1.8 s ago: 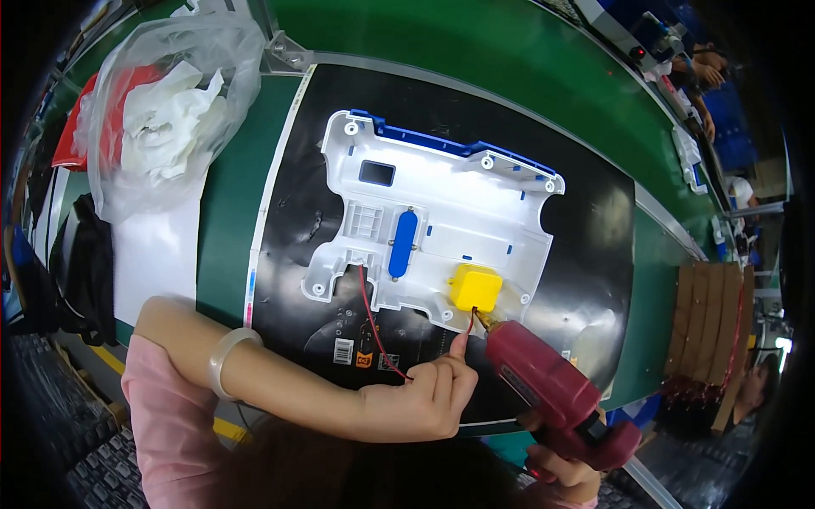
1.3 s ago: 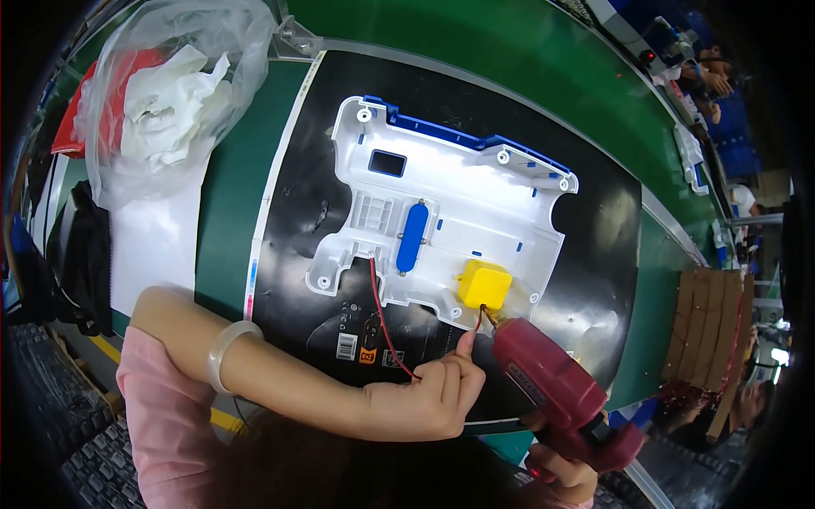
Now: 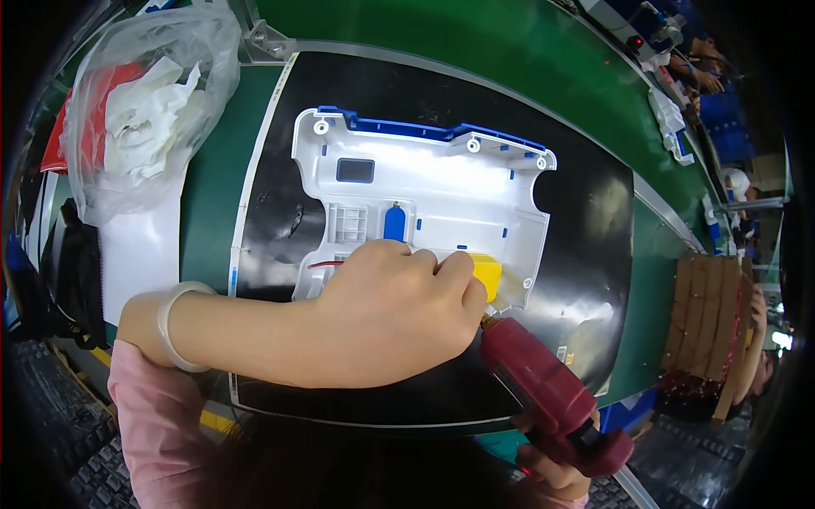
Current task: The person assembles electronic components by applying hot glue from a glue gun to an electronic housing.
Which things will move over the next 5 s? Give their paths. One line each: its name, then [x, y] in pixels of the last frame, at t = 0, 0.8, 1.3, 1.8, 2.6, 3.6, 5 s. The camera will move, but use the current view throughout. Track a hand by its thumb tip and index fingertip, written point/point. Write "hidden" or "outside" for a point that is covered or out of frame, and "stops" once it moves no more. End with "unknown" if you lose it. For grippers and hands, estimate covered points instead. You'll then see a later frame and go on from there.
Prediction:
pink hot glue gun: [548, 388] [552, 385] [560, 386] [570, 379] [640, 311] hidden [614, 211]
white and blue plastic housing: [423, 210] [423, 210] [423, 210] [423, 210] [423, 210] [580, 369] [556, 453]
thin red and black wire: [331, 263] [330, 261] [344, 258] [339, 243] [366, 252] [582, 358] hidden
left hand: [435, 301]/[423, 300] [422, 305]/[436, 287] [426, 307]/[443, 289] [409, 301]/[430, 278] [524, 463]/[496, 411] [121, 16]/outside [579, 330]/[527, 313]
right hand: [521, 455]/[531, 420] [524, 449]/[533, 414] [532, 450]/[539, 422] [543, 453]/[551, 409] [612, 408]/[588, 339] [585, 409]/[579, 413] [552, 398]/[554, 350]

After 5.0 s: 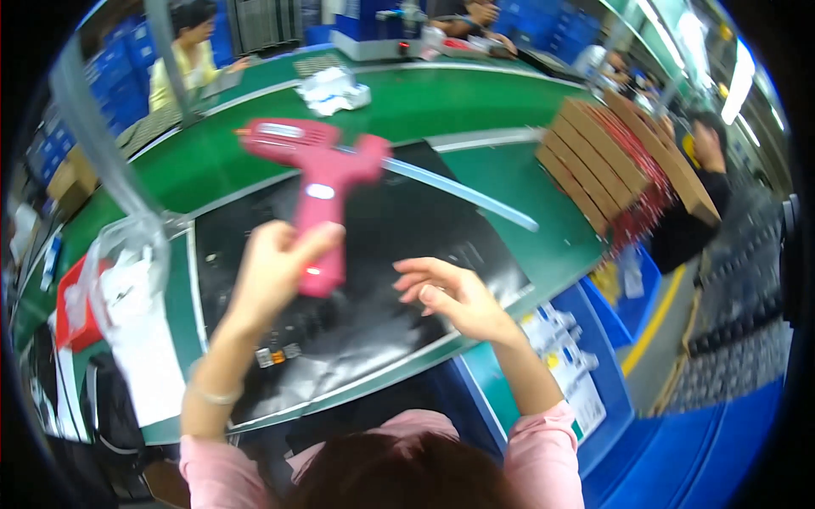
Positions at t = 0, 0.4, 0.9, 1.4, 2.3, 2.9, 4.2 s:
pink hot glue gun: [321, 172] [345, 197] [338, 215] [328, 214] [327, 227] stops
left hand: [334, 229]/[323, 251] [357, 266]/[348, 281] [356, 305]/[358, 305] [330, 276]/[323, 290] [299, 267]/[286, 289] [304, 271]/[288, 292] [64, 194]/[115, 126]
right hand: [413, 293]/[402, 269] [344, 228]/[315, 220] [339, 246]/[321, 246] [327, 241]/[335, 263] [540, 392]/[550, 387] [547, 392]/[549, 390] [278, 166]/[273, 148]

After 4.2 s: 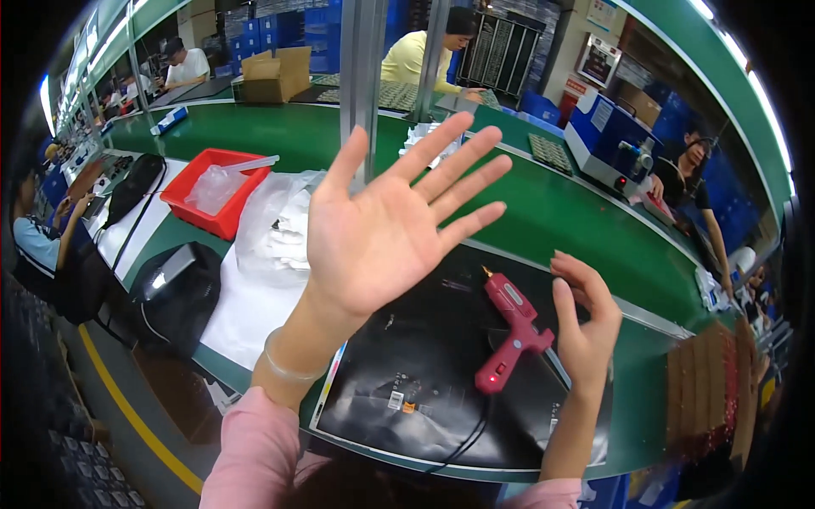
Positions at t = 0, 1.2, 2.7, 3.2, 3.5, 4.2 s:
left hand: [358, 120]/[465, 118] [567, 357]/[621, 304] [491, 294]/[499, 290] [476, 281]/[484, 286] [479, 239]/[506, 209] [548, 384]/[583, 258]
right hand: [559, 285]/[561, 264] [677, 310]/[568, 265] unknown

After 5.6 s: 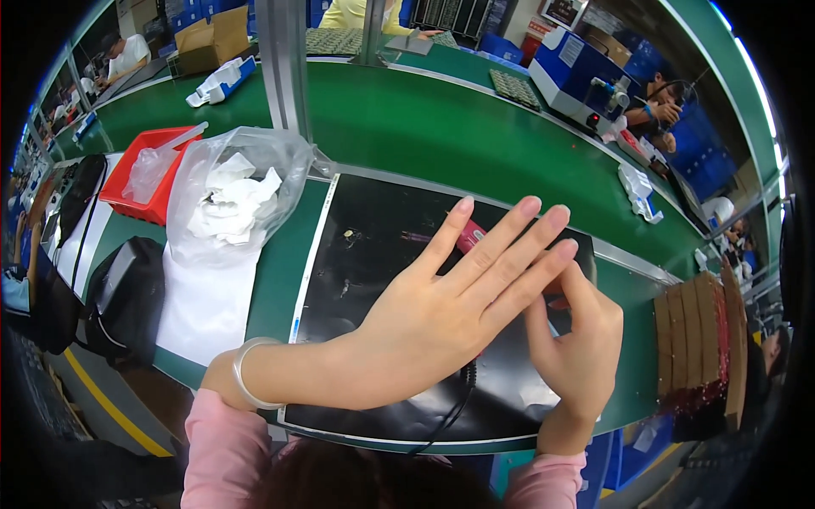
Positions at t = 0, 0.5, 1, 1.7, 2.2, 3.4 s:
left hand: [481, 304]/[553, 244] [482, 307]/[542, 241] [491, 319]/[551, 268] [488, 334]/[564, 278] [473, 352]/[545, 276] unknown
right hand: [537, 291]/[541, 265] [566, 288]/[566, 273] [574, 293]/[583, 276] [571, 311]/[577, 293] [565, 289]/[569, 268] [626, 284]/[627, 263]

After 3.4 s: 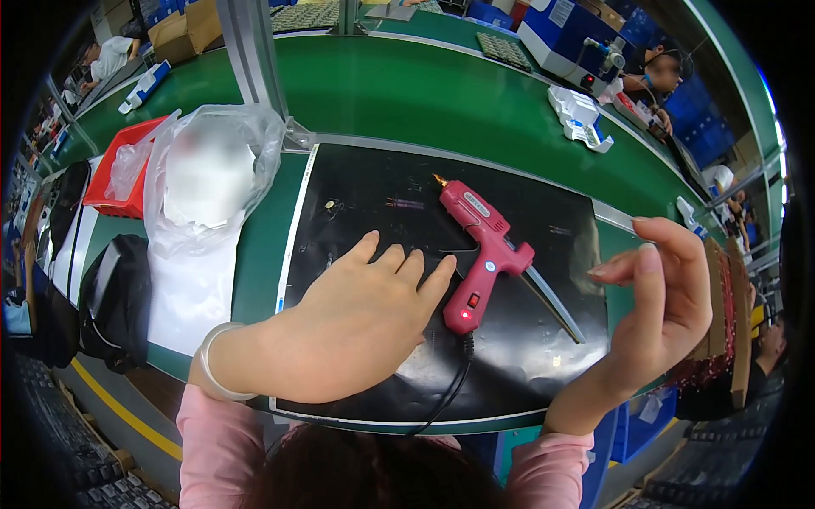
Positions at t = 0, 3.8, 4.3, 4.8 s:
right hand: [634, 247]/[634, 222] outside outside outside

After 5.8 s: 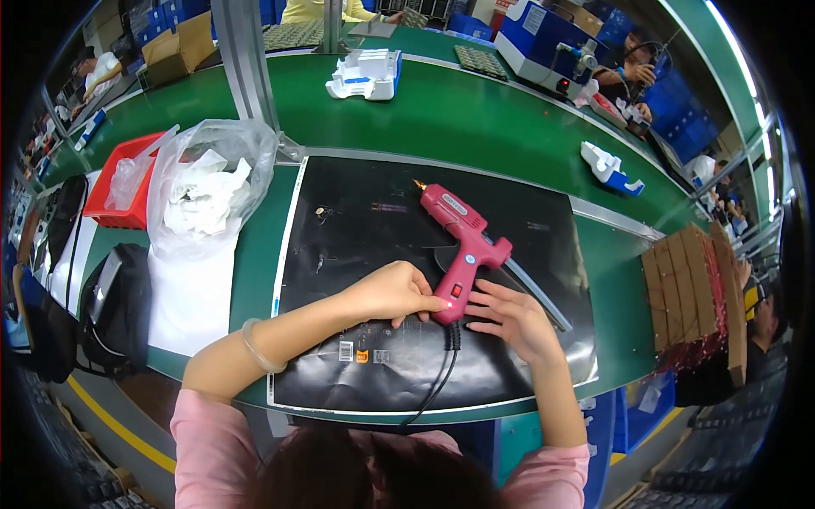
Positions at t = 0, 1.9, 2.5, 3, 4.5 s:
pink hot glue gun: [467, 239] [505, 253] [508, 250] [593, 270] [596, 257]
white and blue plastic housing: [611, 171] [611, 171] [611, 171] [611, 171] [499, 121]
right hand: [493, 299]/[477, 283] [522, 280]/[505, 263] [529, 283]/[512, 264] [591, 304]/[582, 281] [589, 315]/[580, 293]

